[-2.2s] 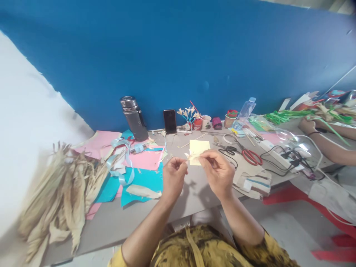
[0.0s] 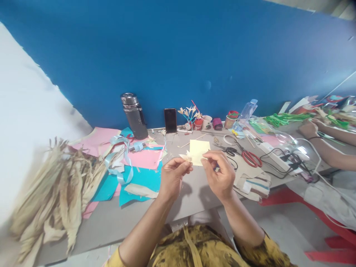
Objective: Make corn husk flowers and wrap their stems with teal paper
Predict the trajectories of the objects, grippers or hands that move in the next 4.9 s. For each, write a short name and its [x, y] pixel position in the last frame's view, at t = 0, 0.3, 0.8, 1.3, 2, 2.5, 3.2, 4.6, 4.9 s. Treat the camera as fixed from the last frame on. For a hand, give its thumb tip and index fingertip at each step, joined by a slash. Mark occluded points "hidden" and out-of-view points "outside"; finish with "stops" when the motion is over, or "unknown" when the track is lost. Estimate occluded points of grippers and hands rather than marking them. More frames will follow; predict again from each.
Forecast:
small corn husk flower: [187, 159] [185, 162] [192, 167] [192, 165] [187, 168] [185, 172] [188, 179] [191, 186] [189, 186]
left hand: [191, 162]/[186, 164] [187, 163]/[184, 164] [190, 167]/[189, 168] [194, 169]/[191, 170] [192, 173]/[187, 174] [189, 177]/[184, 179] [191, 180]/[187, 181] [191, 189]/[190, 185] [191, 188]/[189, 187]
right hand: [205, 159]/[203, 159] [203, 165]/[201, 167] [198, 168]/[197, 171] [201, 169]/[199, 173] [202, 175]/[200, 178] [205, 179]/[203, 183] [209, 186]/[208, 190] [200, 186]/[194, 191] [198, 187]/[191, 191]

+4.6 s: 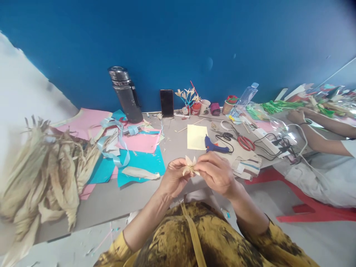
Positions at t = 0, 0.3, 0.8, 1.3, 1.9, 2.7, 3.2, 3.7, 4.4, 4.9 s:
small corn husk flower: [190, 167] [188, 167] [185, 167] [175, 163] [185, 161] [184, 154] [190, 156] [189, 157] [189, 157] [186, 159]
left hand: [191, 169]/[189, 166] [191, 168]/[188, 168] [189, 169]/[183, 163] [181, 165]/[169, 164] [187, 162]/[178, 160] [186, 157]/[177, 159] [190, 162]/[185, 158] [190, 163]/[186, 162] [189, 162]/[183, 163] [187, 161]/[180, 161]
right hand: [199, 167]/[194, 171] [197, 167]/[191, 171] [196, 166]/[187, 170] [197, 165]/[192, 167] [194, 167]/[191, 169] [194, 163]/[194, 165] [195, 159]/[193, 161] [194, 161]/[191, 162] [194, 161]/[191, 162] [189, 162]/[190, 165]

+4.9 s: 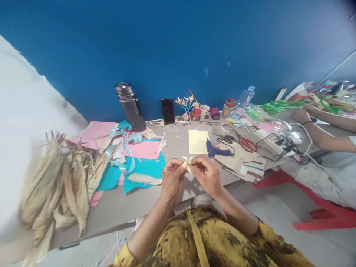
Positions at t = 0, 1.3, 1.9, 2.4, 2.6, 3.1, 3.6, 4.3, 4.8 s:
small corn husk flower: [187, 163] [187, 169] [186, 165] [186, 165] [187, 165] [166, 155] [172, 157] [190, 167] [190, 173]
left hand: [188, 164]/[182, 165] [191, 171]/[186, 170] [188, 167]/[187, 169] [187, 167]/[185, 169] [186, 165]/[184, 168] [164, 155]/[164, 159] [172, 158]/[171, 161] [186, 166]/[186, 170] [190, 170]/[189, 175]
right hand: [190, 166]/[191, 168] [188, 170]/[191, 171] [188, 167]/[189, 163] [189, 167]/[191, 167] [187, 165]/[190, 166] [192, 173]/[193, 176] [189, 174]/[188, 177] [190, 166]/[191, 170] [192, 167]/[194, 173]

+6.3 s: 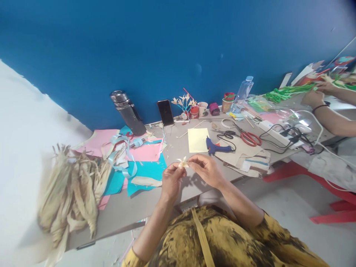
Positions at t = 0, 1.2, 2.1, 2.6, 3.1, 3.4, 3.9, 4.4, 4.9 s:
small corn husk flower: [183, 163] [137, 157] [148, 170] [174, 175] [181, 179] [179, 175] [178, 170] [178, 170] [175, 173]
left hand: [184, 166]/[183, 169] [143, 158]/[143, 164] [149, 171]/[152, 176] [173, 174]/[175, 180] [181, 179]/[180, 181] [180, 177]/[178, 182] [180, 172]/[178, 177] [180, 173]/[177, 175] [179, 175]/[176, 176]
right hand: [189, 164]/[187, 165] [211, 169]/[211, 173] [174, 179]/[174, 180] [172, 176]/[178, 176] [181, 178]/[184, 178] [178, 178]/[184, 177] [178, 171]/[181, 173] [179, 170]/[182, 178] [179, 173]/[180, 179]

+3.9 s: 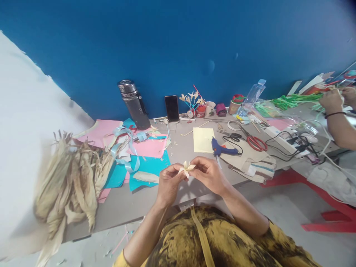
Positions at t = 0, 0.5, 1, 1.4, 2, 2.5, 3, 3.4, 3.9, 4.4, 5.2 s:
small corn husk flower: [186, 169] [186, 169] [183, 172] [180, 166] [177, 169] [178, 166] [161, 171] [146, 151] [152, 152] [145, 170] [172, 170]
left hand: [188, 171]/[185, 176] [189, 172]/[184, 174] [188, 174]/[183, 174] [185, 172]/[183, 174] [183, 170]/[176, 174] [181, 168]/[176, 171] [164, 170]/[162, 179] [155, 151]/[153, 157] [157, 153]/[155, 158] [149, 173]/[144, 178] [168, 172]/[168, 174]
right hand: [187, 170]/[189, 172] [188, 169]/[190, 177] [188, 172]/[188, 178] [186, 173]/[184, 174] [198, 179]/[197, 183] [195, 185]/[193, 189] [193, 186]/[193, 192] [195, 185]/[193, 191] [195, 187]/[192, 191] [192, 186]/[191, 191] [208, 190]/[210, 198]

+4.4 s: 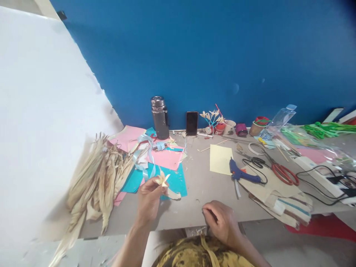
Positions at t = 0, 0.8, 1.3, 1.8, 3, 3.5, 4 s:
small corn husk flower: [164, 180] [187, 186] [204, 179] stops
white tape roll: [256, 148] [256, 148] [256, 148] [256, 148] [256, 148] [254, 145] [263, 132]
left hand: [167, 185]/[161, 189] [184, 188]/[184, 190] [197, 178]/[198, 178] [156, 186]/[160, 191] unknown
right hand: [207, 208]/[205, 214] [225, 219]/[227, 229] [232, 213]/[232, 222] [219, 210]/[216, 216] [276, 181]/[274, 186] [252, 148]/[253, 145] [267, 128]/[265, 135]

